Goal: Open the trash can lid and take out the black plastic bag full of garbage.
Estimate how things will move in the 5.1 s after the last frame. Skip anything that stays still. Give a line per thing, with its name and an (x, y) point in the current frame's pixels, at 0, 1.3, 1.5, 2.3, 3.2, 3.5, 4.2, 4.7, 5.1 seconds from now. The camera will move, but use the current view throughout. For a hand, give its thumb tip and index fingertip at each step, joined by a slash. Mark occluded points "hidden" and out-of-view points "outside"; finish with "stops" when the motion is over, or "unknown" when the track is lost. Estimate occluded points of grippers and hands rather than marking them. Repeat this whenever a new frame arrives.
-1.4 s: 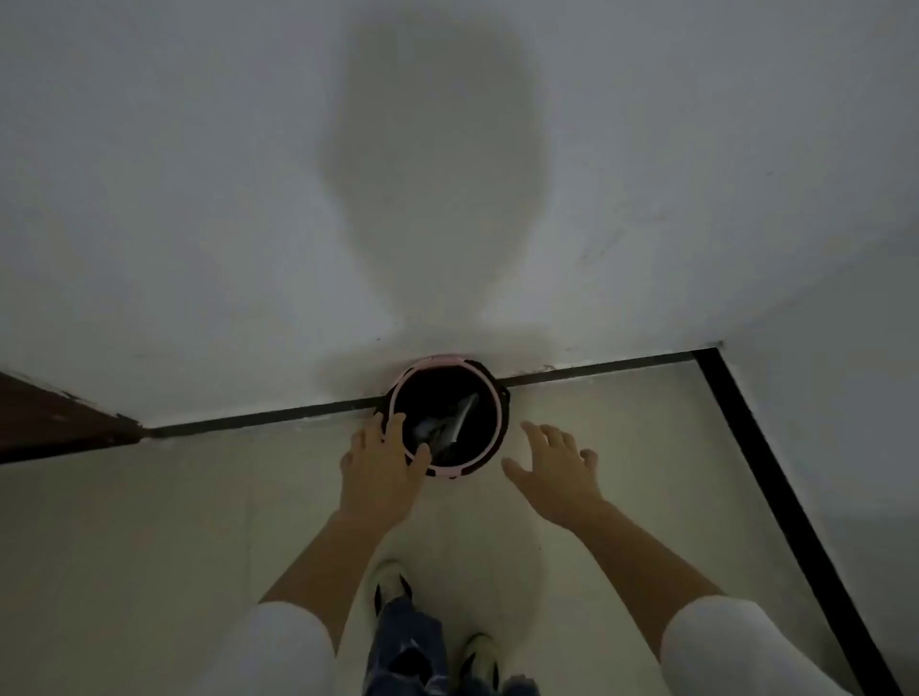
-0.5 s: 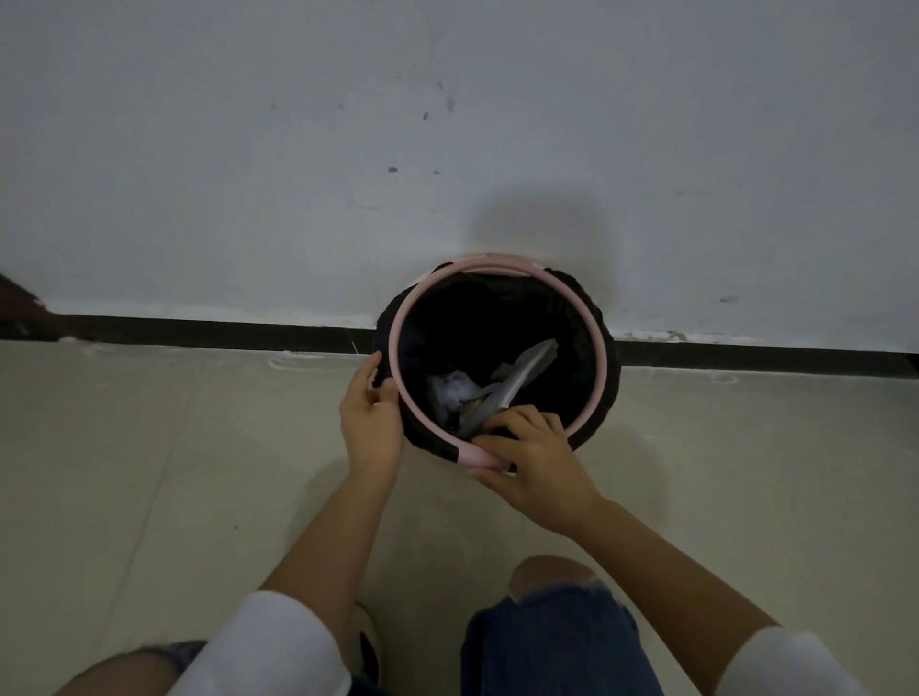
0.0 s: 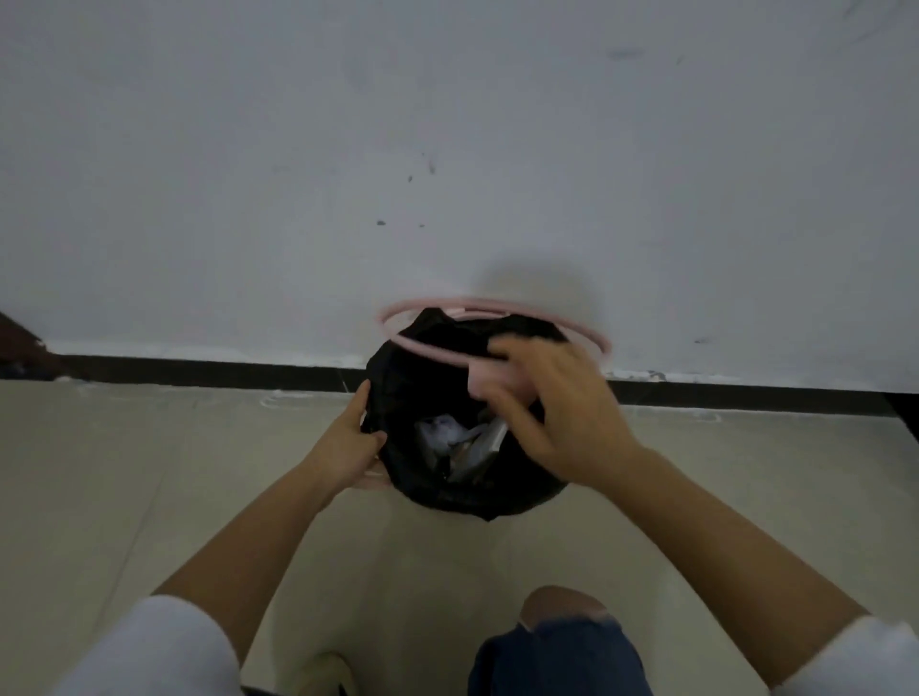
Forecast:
pink ring-shaped trash can lid: (494, 337) (465, 245) stops
black bag full of garbage: (462, 423) (462, 423) (468, 452) (469, 443) (460, 459) (462, 470) (467, 475) (456, 473) (456, 484)
left hand: (386, 432)/(369, 372) (357, 461)/(362, 486) (381, 488)/(396, 510) (336, 472)/(324, 467) (372, 333)/(380, 348) (478, 417)/(477, 354) (469, 383)/(473, 421) (455, 386)/(474, 389) (433, 425)/(454, 412)
right hand: (488, 384)/(491, 352) (592, 459)/(570, 479) (575, 468)/(551, 477) (612, 422)/(604, 439) (565, 350)/(554, 336) (516, 379)/(504, 373) (505, 381)/(501, 407) (499, 393)/(498, 421) (462, 454)/(455, 446)

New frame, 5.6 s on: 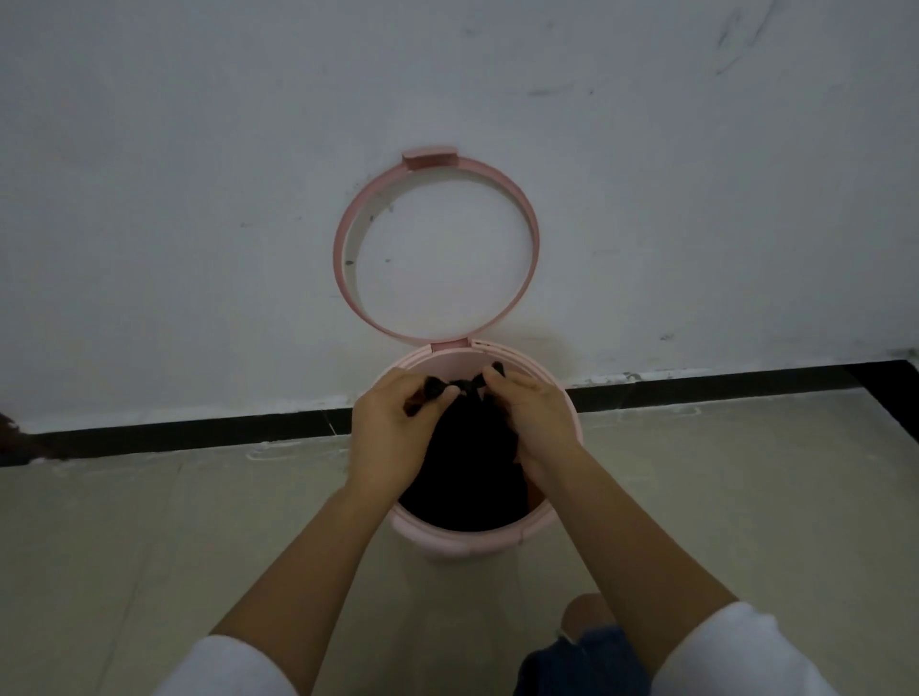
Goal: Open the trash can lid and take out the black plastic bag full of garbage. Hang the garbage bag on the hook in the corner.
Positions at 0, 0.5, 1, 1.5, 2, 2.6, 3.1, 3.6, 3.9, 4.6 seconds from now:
black bag full of garbage: (465, 464) (461, 458) (469, 461) (467, 465) (468, 464) (346, 333) hidden hidden hidden hidden
left hand: (454, 387)/(451, 396) (394, 411)/(395, 425) (340, 418)/(339, 434) (450, 371)/(452, 367) (407, 339)/(409, 328) unknown
right hand: (482, 373)/(470, 387) (556, 379)/(549, 390) (619, 401)/(610, 414) (492, 362)/(484, 369) (465, 362)/(459, 347) unknown

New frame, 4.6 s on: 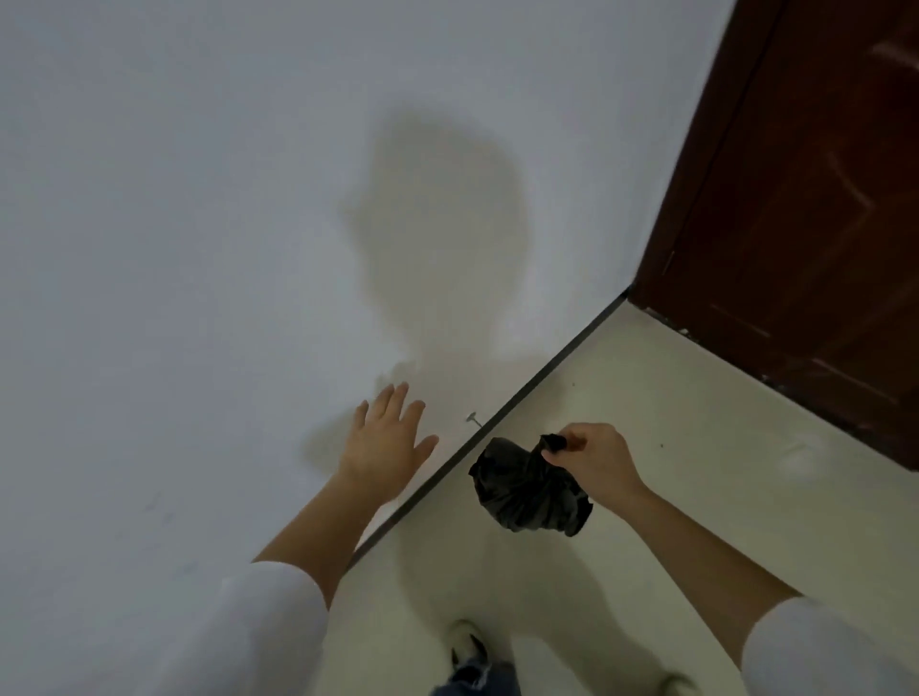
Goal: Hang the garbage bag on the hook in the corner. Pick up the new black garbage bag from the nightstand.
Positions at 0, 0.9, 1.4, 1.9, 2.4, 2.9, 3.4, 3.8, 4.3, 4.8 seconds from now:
black bag full of garbage: (527, 488) (471, 491) (470, 483) (470, 483) (470, 483) hidden hidden hidden hidden hidden
left hand: (434, 431)/(421, 396) (381, 387)/(406, 362) (382, 393)/(412, 366) (462, 487)/(469, 458) outside unknown
right hand: (544, 456)/(550, 460) (453, 455)/(452, 461) (445, 456)/(448, 461) (518, 515)/(537, 510) outside unknown

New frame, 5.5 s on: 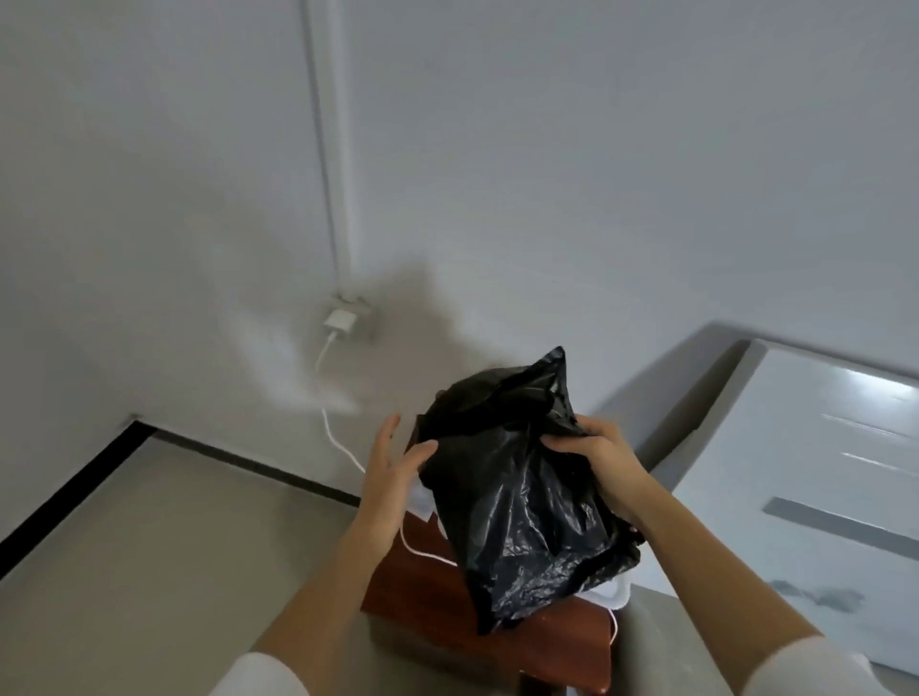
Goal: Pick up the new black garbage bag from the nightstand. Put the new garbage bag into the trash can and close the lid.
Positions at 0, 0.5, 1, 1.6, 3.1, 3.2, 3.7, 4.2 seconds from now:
empty black garbage bag: (520, 495) outside outside outside outside outside outside outside
left hand: (440, 440)/(415, 409) outside outside unknown
right hand: (543, 443)/(530, 431) (397, 624)/(397, 598) outside outside outside outside outside outside

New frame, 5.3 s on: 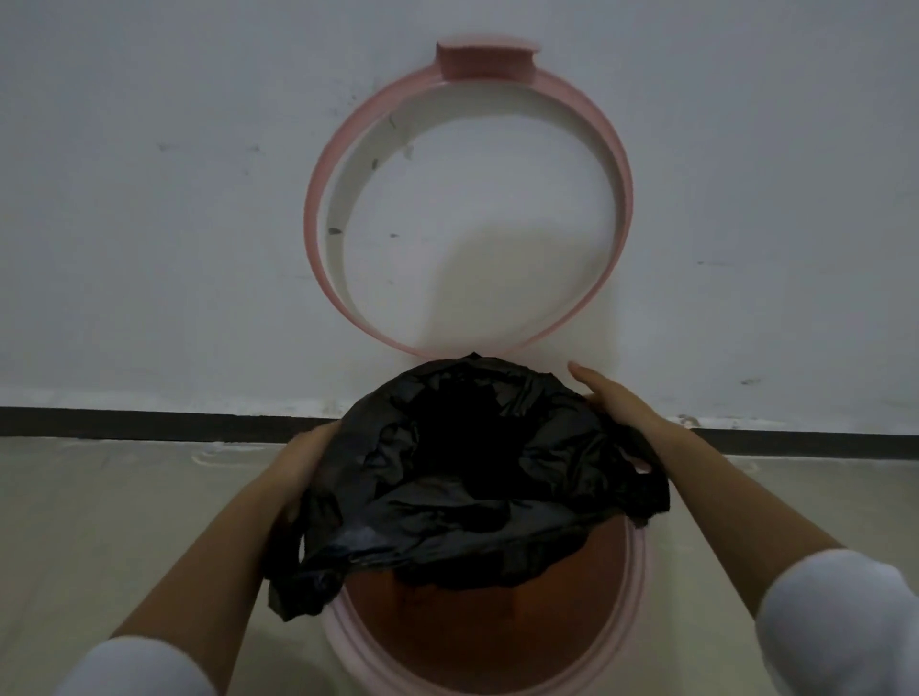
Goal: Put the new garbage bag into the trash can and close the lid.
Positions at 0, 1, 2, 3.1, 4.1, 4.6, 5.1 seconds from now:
pink ring-shaped trash can lid: (468, 209) (468, 209) (468, 209) (468, 209) (457, 233) (475, 484) (474, 508)
empty black garbage bag: (467, 471) (490, 546) (490, 539) (487, 534) (475, 567) (465, 556) (465, 556)
left hand: (353, 422)/(367, 442) outside (343, 431)/(358, 418) (365, 459)/(353, 445) (320, 481)/(345, 477) (306, 447)/(335, 450) (341, 488)/(323, 443)
right hand: (557, 364)/(545, 415) (664, 659)/(669, 660) (592, 402)/(581, 403) (533, 472)/(515, 367) (517, 143)/(531, 83) (622, 614)/(573, 550) outside/(497, 669)

